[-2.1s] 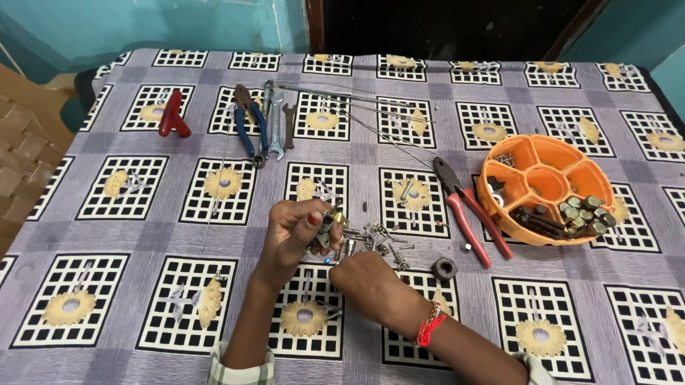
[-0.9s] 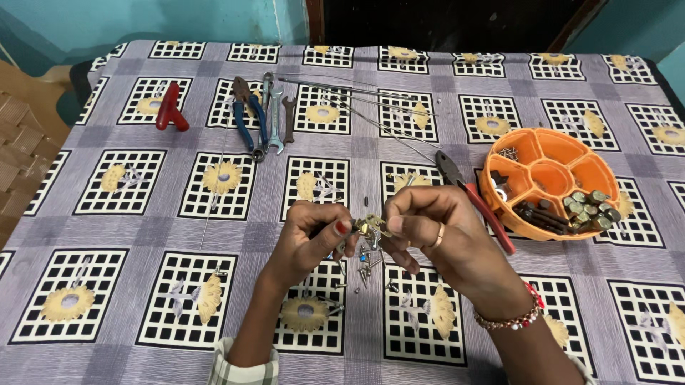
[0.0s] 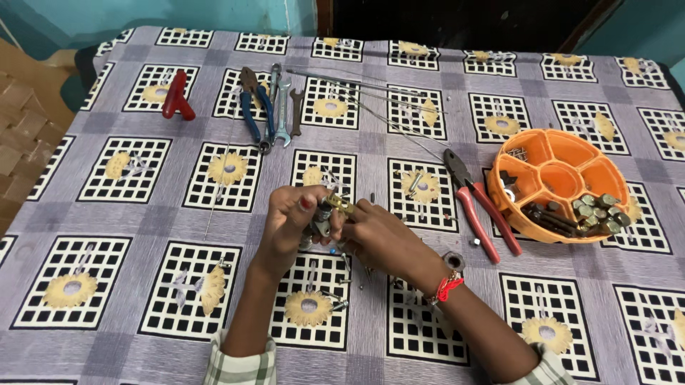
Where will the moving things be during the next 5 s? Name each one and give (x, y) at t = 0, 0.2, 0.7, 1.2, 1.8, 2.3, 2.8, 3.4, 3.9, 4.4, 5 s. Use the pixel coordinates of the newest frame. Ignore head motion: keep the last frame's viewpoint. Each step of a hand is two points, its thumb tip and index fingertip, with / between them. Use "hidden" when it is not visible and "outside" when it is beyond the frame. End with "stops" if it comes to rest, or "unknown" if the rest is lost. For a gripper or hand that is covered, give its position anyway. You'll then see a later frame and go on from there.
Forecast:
long bolt assembly stacked with nuts and brass fittings: (323, 217) (323, 218) (335, 221) (344, 226) (351, 227) (357, 227) (359, 227) (350, 230) (281, 212) (292, 215) (321, 220)
brass latch plate: (339, 203) (335, 203) (349, 211) (359, 217) (369, 222) hidden hidden hidden (276, 203) (289, 208) (326, 219)
brass latch plate: hidden (365, 217) (373, 209) (404, 200) (411, 202) (401, 209) (393, 213) (376, 227) (279, 183) (295, 188) (334, 201)
brass latch plate: hidden hidden hidden hidden hidden hidden hidden hidden (315, 230) (338, 209) (376, 205)
left hand: (309, 200)/(332, 227) (310, 201)/(335, 228) (323, 206)/(344, 231) (337, 212)/(350, 237) (346, 212)/(350, 242) (356, 217)/(358, 244) (356, 220)/(360, 245) (330, 218)/(357, 242) (238, 185)/(297, 220) (263, 184)/(306, 222) (310, 201)/(331, 223)
right hand: (345, 251)/(342, 242) (349, 234)/(345, 230) (384, 222)/(375, 206) (408, 213)/(395, 193) (426, 200)/(415, 183) (426, 200)/(410, 189) (419, 203)/(406, 190) (397, 207)/(385, 197) (313, 246)/(305, 223) (347, 204)/(331, 199) (384, 201)/(370, 193)

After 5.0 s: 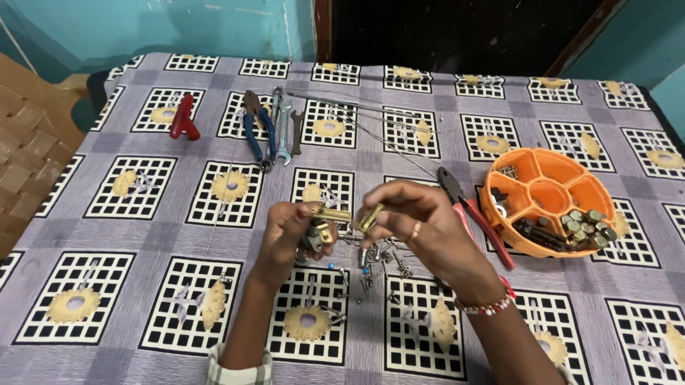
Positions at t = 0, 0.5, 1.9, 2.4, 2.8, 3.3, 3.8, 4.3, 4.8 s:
long bolt assembly stacked with nuts and brass fittings: (318, 233) (337, 239) (344, 238) (345, 239) (345, 239) (344, 240) (326, 236) (258, 217) (253, 215)
brass latch plate: (323, 232) (348, 242) hidden hidden hidden hidden (335, 240) (235, 216) (227, 219)
brass latch plate: (331, 215) (357, 225) (364, 231) (364, 232) (365, 232) (364, 233) (341, 225) (241, 196) (219, 199)
brass latch plate: (370, 218) (397, 216) (378, 221) (377, 220) (377, 220) (367, 224) (344, 215) (236, 180) (192, 180)
pile of small screws and bolts: (379, 258) (379, 258) (379, 258) (379, 258) (379, 258) (379, 258) (379, 258) (366, 247) (374, 237)
left hand: (308, 215)/(328, 237) (330, 219)/(351, 238) (343, 223)/(349, 254) (343, 223)/(347, 255) (343, 223)/(349, 254) (342, 225)/(349, 256) (308, 218)/(333, 242) (218, 200)/(276, 224) (242, 213)/(280, 215)
right hand: (378, 215)/(365, 207) (413, 227)/(413, 212) (392, 234)/(393, 215) (391, 231)/(394, 214) (392, 232)/(394, 216) (387, 237)/(382, 217) (394, 220)/(387, 202) (355, 330)/(351, 263) (366, 377)/(342, 365)

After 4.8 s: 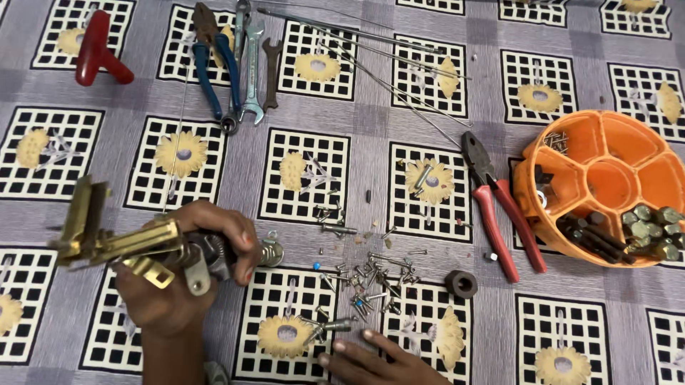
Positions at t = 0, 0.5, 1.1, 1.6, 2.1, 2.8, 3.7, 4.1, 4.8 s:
long bolt assembly stacked with nuts and brass fittings: (193, 257) (189, 280) (211, 296) (253, 258) (291, 262) (316, 271) (314, 271) (310, 269) (311, 248)
brass latch plate: (150, 272) (134, 268) hidden hidden hidden hidden hidden hidden hidden
brass latch plate: (134, 242) (102, 278) hidden hidden hidden hidden hidden hidden hidden
brass latch plate: (80, 219) (83, 281) (116, 328) (224, 231) (300, 229) (338, 243) (336, 241) (331, 238) (316, 204)
left hand: (168, 269)/(239, 241) (225, 302)/(267, 251) (271, 300)/(292, 276) (308, 265)/(306, 267) (330, 273)/(330, 270) (367, 291)/(356, 277) (367, 290)/(351, 279) (364, 289)/(342, 281) (326, 287)/(332, 265)
right hand: (353, 383)/(328, 373) (362, 367)/(345, 327) (427, 296)/(407, 263) (451, 298)/(449, 274) outside/(407, 375) (358, 343)/(352, 304) (356, 337)/(349, 297) (350, 340)/(343, 305) (319, 309)/(311, 276)

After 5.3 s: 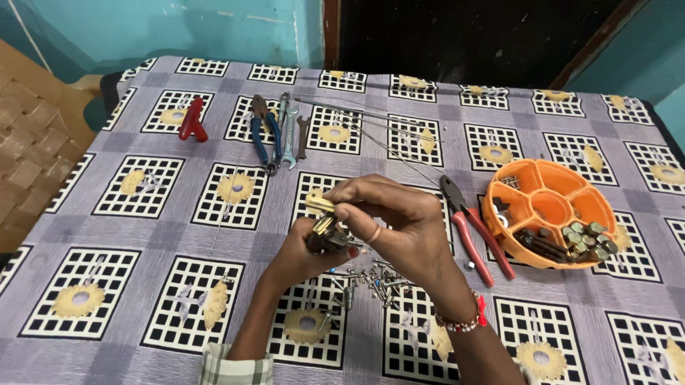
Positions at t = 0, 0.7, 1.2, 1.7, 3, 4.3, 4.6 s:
long bolt assembly stacked with nuts and brass fittings: (324, 235) (306, 225) (286, 216) (273, 223) (274, 223) (288, 219) (288, 219)
brass latch plate: (320, 203) (286, 204) (245, 189) (240, 193) hidden hidden hidden
thick black bushing: (447, 287) (447, 287) (447, 287) (447, 287) (447, 287) hidden (500, 322)
left hand: (353, 257)/(346, 250) (329, 246)/(323, 245) (308, 230)/(302, 249) (305, 229)/(304, 245) (282, 228)/(269, 252) (328, 272)/(319, 254) (342, 293)/(335, 268)
right hand: (341, 214)/(335, 196) (416, 250)/(413, 229) (472, 259)/(471, 242) (464, 268)/(459, 255) (457, 276)/(454, 263) (434, 320)/(439, 281) (502, 342)/(502, 307)

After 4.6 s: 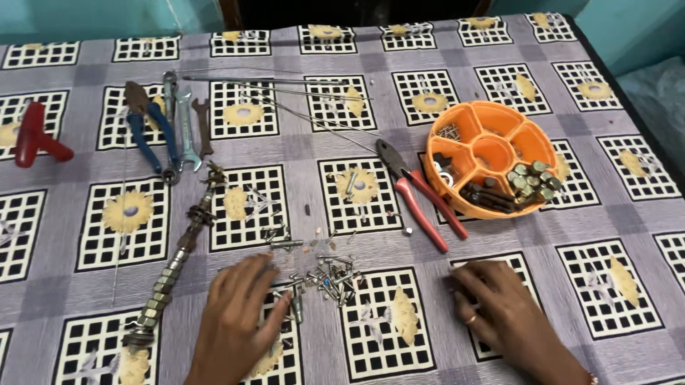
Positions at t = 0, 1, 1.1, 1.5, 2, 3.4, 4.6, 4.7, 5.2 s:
long bolt assembly stacked with nuts and brass fittings: (180, 255) (180, 255) (180, 255) (180, 255) (180, 255) (138, 274) (82, 344) (53, 374) outside
thick black bushing: (454, 284) (480, 266) stops
small silver nut: (408, 231) hidden hidden hidden hidden hidden hidden hidden (173, 256)
left hand: (286, 298)/(272, 273) (255, 286)/(248, 270) (232, 269)/(229, 258) (211, 222)/(184, 203) (156, 234)/(154, 235) (207, 245)/(188, 236) (185, 275)/(203, 264) (181, 286)/(202, 277) (147, 334)/(179, 318)
right hand: (458, 302)/(454, 267) (390, 298)/(362, 274) (385, 297)/(361, 274) (369, 299)/(365, 281) (397, 286)/(376, 261) (382, 279)/(371, 258) (367, 249)/(356, 234) (341, 245)/(330, 230) (207, 257)/(194, 237)

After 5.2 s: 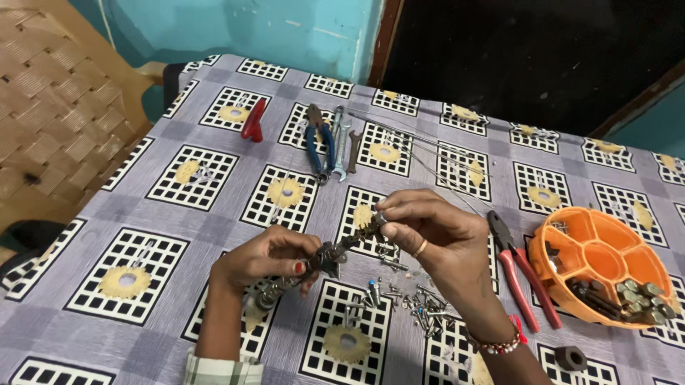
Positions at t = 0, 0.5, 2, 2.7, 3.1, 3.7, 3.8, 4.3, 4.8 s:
long bolt assembly stacked with nuts and brass fittings: (310, 265) (299, 265) (297, 267) (294, 266) (296, 267) (323, 253) (324, 255) (337, 260) (333, 257)
small silver nut: (380, 218) (364, 216) hidden hidden hidden hidden hidden hidden hidden
left hand: (300, 274)/(315, 275) (284, 277)/(299, 278) (279, 280)/(295, 279) (279, 275)/(295, 274) (282, 277)/(311, 269) (336, 240)/(357, 219) (328, 232)/(351, 225) (339, 256)/(358, 258) (344, 263)/(362, 256)
right hand: (388, 232)/(387, 214) (372, 229)/(372, 213) (359, 250)/(354, 212) (354, 251)/(338, 214) (355, 249)/(335, 225) (347, 259)/(324, 236) (346, 265)/(325, 229) (392, 244)/(357, 224) (374, 269)/(349, 246)

